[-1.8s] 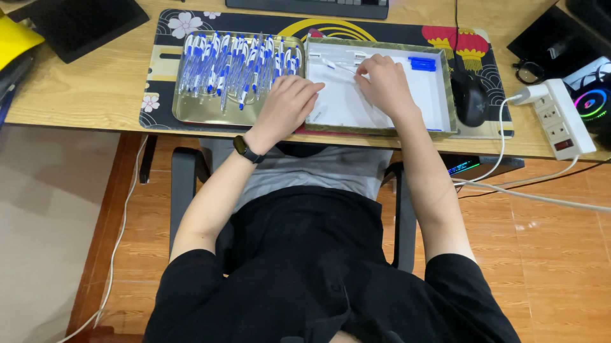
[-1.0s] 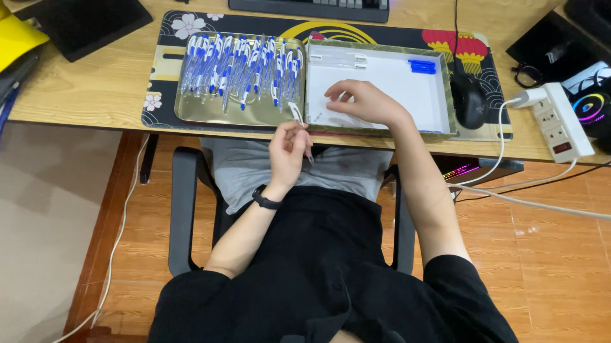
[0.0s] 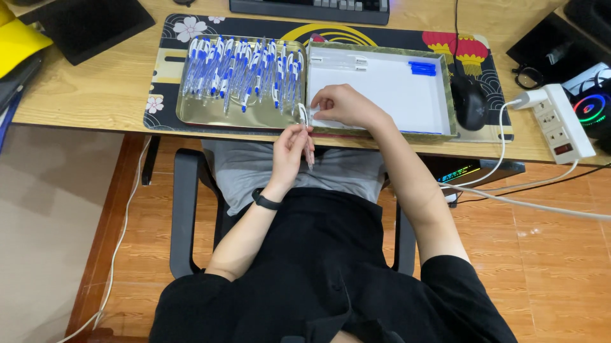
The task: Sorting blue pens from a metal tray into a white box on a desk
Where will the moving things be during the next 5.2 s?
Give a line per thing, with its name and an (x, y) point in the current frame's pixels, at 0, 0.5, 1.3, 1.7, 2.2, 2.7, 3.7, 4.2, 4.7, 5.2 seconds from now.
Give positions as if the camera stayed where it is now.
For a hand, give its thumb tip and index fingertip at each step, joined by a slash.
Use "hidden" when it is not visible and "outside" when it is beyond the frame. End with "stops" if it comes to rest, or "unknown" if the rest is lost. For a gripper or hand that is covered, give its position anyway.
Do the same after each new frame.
clear pen barrel with white clip: (306, 135) (305, 136) (317, 139) (319, 140) (322, 141) (321, 144) (322, 143) (325, 143) (325, 142) (325, 126)
blue ink refill: hidden hidden hidden hidden hidden hidden hidden hidden (419, 126) (405, 97)
left hand: (304, 132)/(311, 129) (304, 131)/(311, 128) (323, 147)/(321, 138) (324, 148)/(324, 139) (322, 152)/(325, 119) (320, 150)/(336, 132) (322, 150)/(332, 129) (325, 150)/(333, 131) (326, 151)/(333, 131) (331, 130)/(338, 114)
right hand: (315, 119)/(314, 108) (338, 117)/(337, 117) (332, 136)/(323, 133) (333, 142)/(324, 138) (342, 133)/(336, 128) (344, 135)/(339, 132) (391, 115)/(390, 107) (419, 138)/(418, 133) (418, 127)/(417, 128) (407, 105)/(401, 89)

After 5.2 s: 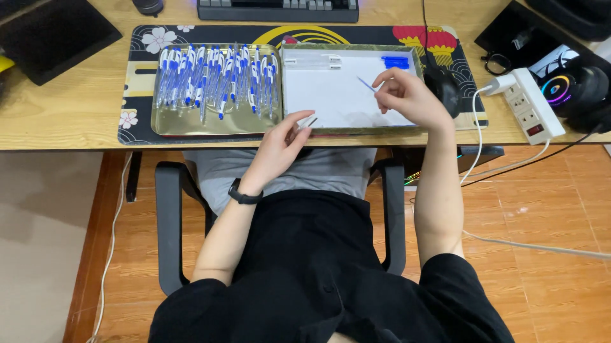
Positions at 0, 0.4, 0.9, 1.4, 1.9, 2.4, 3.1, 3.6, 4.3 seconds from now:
clear pen barrel with white clip: (301, 128) (311, 125) (301, 121) (300, 121) (295, 113) (294, 113) (294, 110) (290, 111) (304, 110)
blue ink refill: (376, 92) (347, 117) (349, 114) (358, 109) (370, 87) (349, 91) hidden hidden hidden
blue pen plunger: hidden hidden hidden hidden hidden hidden hidden (389, 57) (328, 96)
left hand: (306, 131)/(312, 114) (332, 121)/(338, 112) (323, 114)/(325, 108) (321, 120)/(322, 116) (312, 108)/(318, 104) (317, 110)/(321, 108) (308, 110)/(312, 95) (303, 106)/(310, 94) (317, 108)/(324, 99)
right hand: (379, 100)/(372, 85) (355, 119)/(347, 114) (357, 114)/(350, 111) (364, 110)/(359, 104) (384, 76)/(394, 60) (362, 82)/(369, 71) (386, 72)/(388, 63) (395, 60)/(392, 53) (336, 91)/(339, 88)

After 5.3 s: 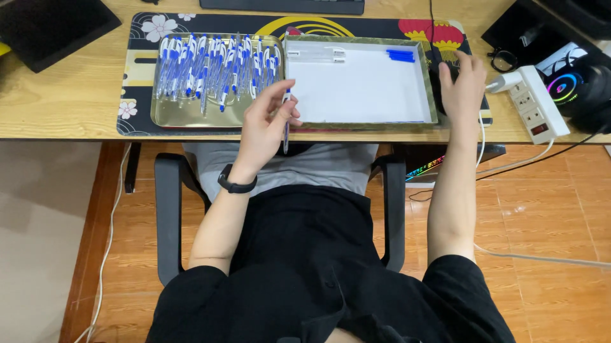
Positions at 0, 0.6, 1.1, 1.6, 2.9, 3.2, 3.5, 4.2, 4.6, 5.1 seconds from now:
clear pen barrel with white clip: (286, 120) (290, 151) (287, 147) (277, 144) (267, 153) (273, 158) (274, 159) (258, 104) (258, 89) (229, 55)
blue pen plunger: (287, 92) (280, 122) (274, 120) (268, 119) hidden (254, 136) hidden hidden hidden hidden
left hand: (293, 102)/(294, 83) (290, 136)/(284, 110) (279, 129)/(276, 106) (265, 121)/(293, 117) (255, 129)/(265, 154) (246, 125)/(269, 148) (250, 125)/(270, 143) (263, 109)/(270, 93) (265, 90)/(260, 72) (235, 57)/(222, 48)
right hand: (444, 65)/(455, 51) (435, 81)/(451, 61) (437, 82)/(454, 61) (436, 83)/(453, 63) stops

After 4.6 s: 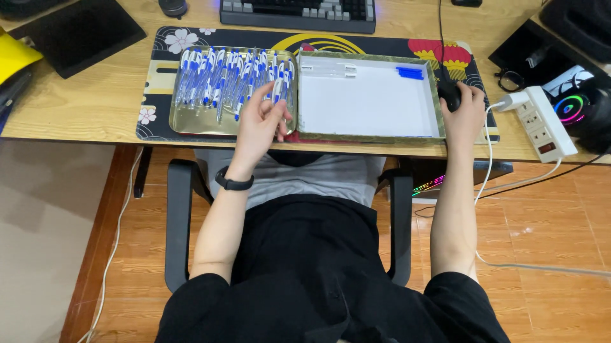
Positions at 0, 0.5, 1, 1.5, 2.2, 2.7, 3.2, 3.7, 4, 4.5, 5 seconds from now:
clear pen barrel with white clip: (275, 101) (247, 69) (253, 67) hidden hidden hidden hidden hidden hidden hidden hidden
clear pen barrel with white clip: (332, 75) (332, 75) (332, 75) (332, 75) (336, 75) (335, 85) (346, 64) (289, 91) (303, 140) (309, 139) (308, 144)
left hand: (282, 102)/(278, 85) (253, 71)/(241, 62) (260, 73)/(246, 64) (320, 86)/(319, 80) (328, 77)/(335, 73) (328, 75)/(330, 70) (338, 72)/(341, 68) (285, 108)/(288, 92) (306, 147)/(308, 134) (306, 148)/(310, 136) (307, 150)/(312, 142)
right hand: (443, 99)/(459, 84) (444, 100)/(459, 84) (444, 101)/(458, 83) (444, 101)/(459, 81) (443, 101)/(459, 82) (443, 101)/(457, 82) (442, 100)/(459, 87) (404, 81)/(405, 70) (307, 123)/(304, 102) (303, 128)/(302, 118) (328, 119)/(328, 108)

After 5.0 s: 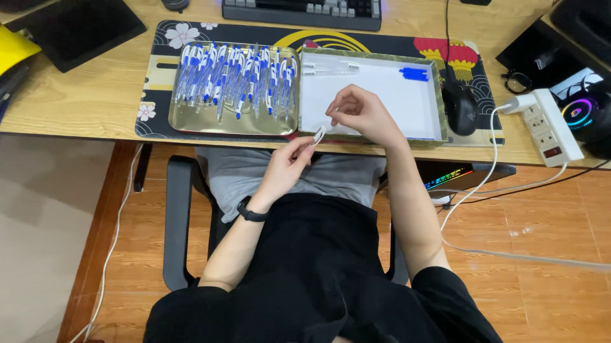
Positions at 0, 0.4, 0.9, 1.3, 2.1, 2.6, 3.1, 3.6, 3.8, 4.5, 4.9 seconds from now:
clear pen barrel with white clip: (312, 143) (316, 149) (312, 149) (313, 149) (311, 151) (315, 148) (317, 148) (317, 147) (316, 146) (316, 148) (319, 156)
blue ink refill: hidden hidden hidden hidden hidden hidden hidden hidden hidden (410, 131) (366, 139)
left hand: (310, 148)/(316, 141) (317, 155)/(314, 148) (313, 154)/(307, 151) (312, 154)/(307, 150) (315, 155)/(309, 151) (320, 158)/(314, 148) (321, 158)/(317, 147) (318, 152)/(316, 146) (317, 152)/(316, 146) (318, 155)/(317, 146) (322, 160)/(334, 141)
right hand: (333, 118)/(333, 106) (334, 144)/(330, 136) (340, 143)/(335, 140) (337, 146)/(330, 142) (331, 148)/(326, 142) (472, 80)/(472, 76) (446, 95)/(465, 84) (438, 84)/(440, 91) (402, 135)/(403, 130) (403, 132)/(402, 130) (373, 141)/(363, 135)

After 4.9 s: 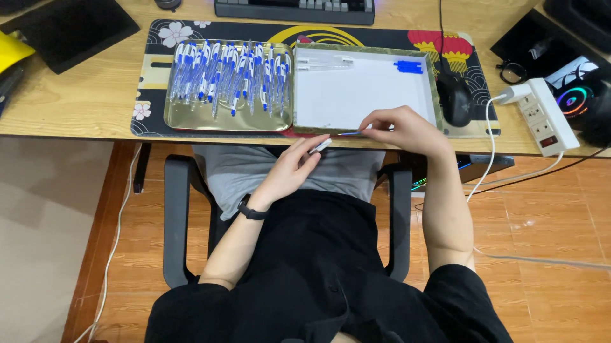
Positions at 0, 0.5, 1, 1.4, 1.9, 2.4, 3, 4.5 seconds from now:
clear pen barrel with white clip: (314, 151) (307, 155) (309, 155) (310, 152) (308, 154) (309, 153) (305, 152) (299, 157)
blue ink refill: (361, 132) (344, 141) (336, 146) (319, 148) hidden hidden hidden hidden
blue pen plunger: hidden hidden hidden hidden hidden hidden (408, 54) (331, 153)
left hand: (317, 155)/(328, 135) (318, 155)/(328, 141) (319, 158)/(327, 145) (318, 154)/(326, 141) (316, 156)/(319, 149) (318, 156)/(322, 149) (315, 153)/(322, 140) (315, 156)/(317, 150)
right hand: (368, 134)/(358, 128) (349, 140)/(342, 136) (347, 143)/(339, 139) (326, 147)/(320, 137) (379, 78)/(384, 69) (410, 73)/(413, 70) (411, 64)/(410, 56) (331, 156)/(329, 146)

